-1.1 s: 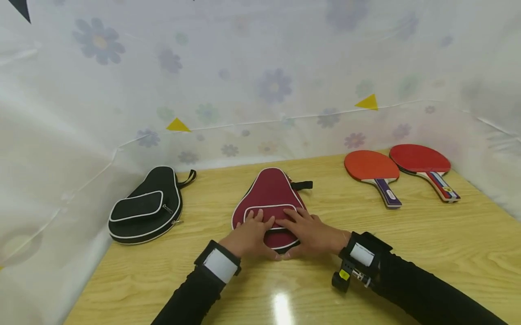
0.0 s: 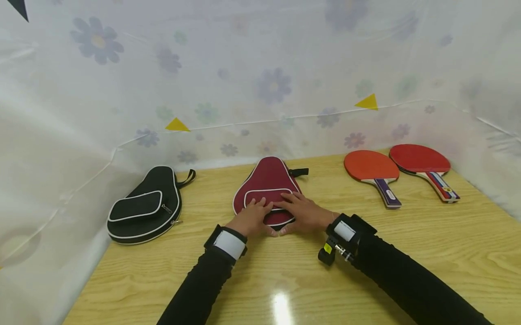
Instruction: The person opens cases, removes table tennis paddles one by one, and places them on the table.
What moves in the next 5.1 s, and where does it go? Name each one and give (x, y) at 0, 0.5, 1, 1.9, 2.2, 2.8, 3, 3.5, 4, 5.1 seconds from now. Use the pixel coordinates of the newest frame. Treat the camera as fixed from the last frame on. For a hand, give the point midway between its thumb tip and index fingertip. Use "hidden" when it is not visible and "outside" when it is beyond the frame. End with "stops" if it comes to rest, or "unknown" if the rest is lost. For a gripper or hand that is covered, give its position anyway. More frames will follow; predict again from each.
maroon paddle case with white piping: (269, 192) (268, 192) (267, 192) (259, 193) (256, 193) (247, 194) (245, 194) hidden hidden (228, 196)
right hand: (280, 218) (281, 217) (284, 214) (288, 214) stops

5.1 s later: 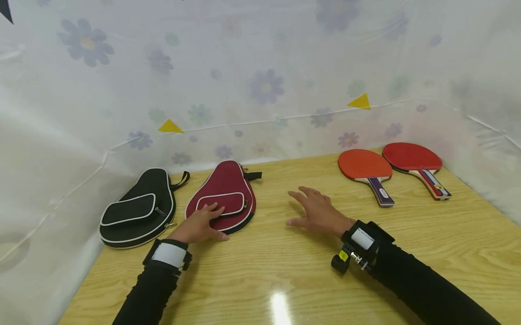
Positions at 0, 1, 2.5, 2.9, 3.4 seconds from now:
maroon paddle case with white piping: (222, 198) (209, 199) stops
black paddle case with white piping: (140, 208) (140, 208) (138, 208) (135, 199) (183, 185)
left hand: (229, 222) (217, 225) (140, 204) (136, 196) (179, 183)

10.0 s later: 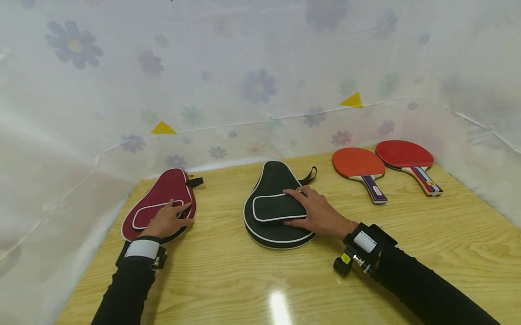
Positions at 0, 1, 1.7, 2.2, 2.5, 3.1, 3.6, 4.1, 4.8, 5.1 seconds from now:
maroon paddle case with white piping: (161, 209) (148, 211) (138, 212) stops
left hand: (194, 212) (181, 213) (171, 215) (190, 205) (256, 218) (275, 212) (262, 211) (258, 209) (255, 205) (265, 218)
right hand: (287, 207) (287, 207) (287, 207) (287, 210) (289, 203) (289, 203) (283, 208) (281, 215) stops

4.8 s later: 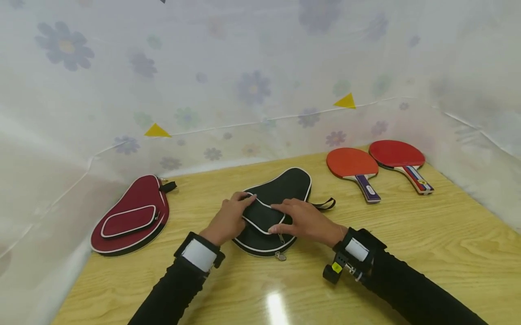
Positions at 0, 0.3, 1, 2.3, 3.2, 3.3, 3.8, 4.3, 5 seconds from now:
left hand: (250, 206) (260, 219) (259, 219) (243, 205) (239, 231) (244, 236) (241, 239) stops
right hand: (274, 219) (273, 219) (271, 220) (260, 212) (255, 207) (255, 206) (254, 202) (253, 202) (260, 206)

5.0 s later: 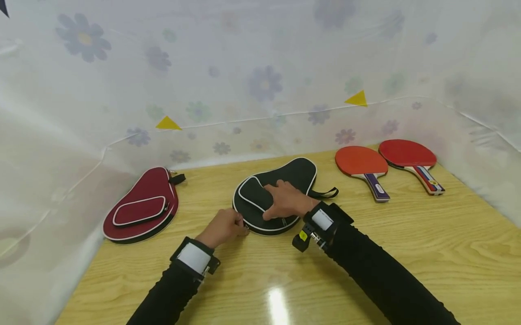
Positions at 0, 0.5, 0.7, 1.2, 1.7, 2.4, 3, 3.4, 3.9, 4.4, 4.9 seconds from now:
left hand: (247, 233) (248, 235) (247, 235) (245, 232) (251, 236) (253, 237) (252, 235) (254, 233) stops
right hand: (268, 201) (272, 202) (274, 201) (279, 197) (278, 193) (255, 203) (262, 207) (269, 211) (281, 212) (274, 202) (276, 192)

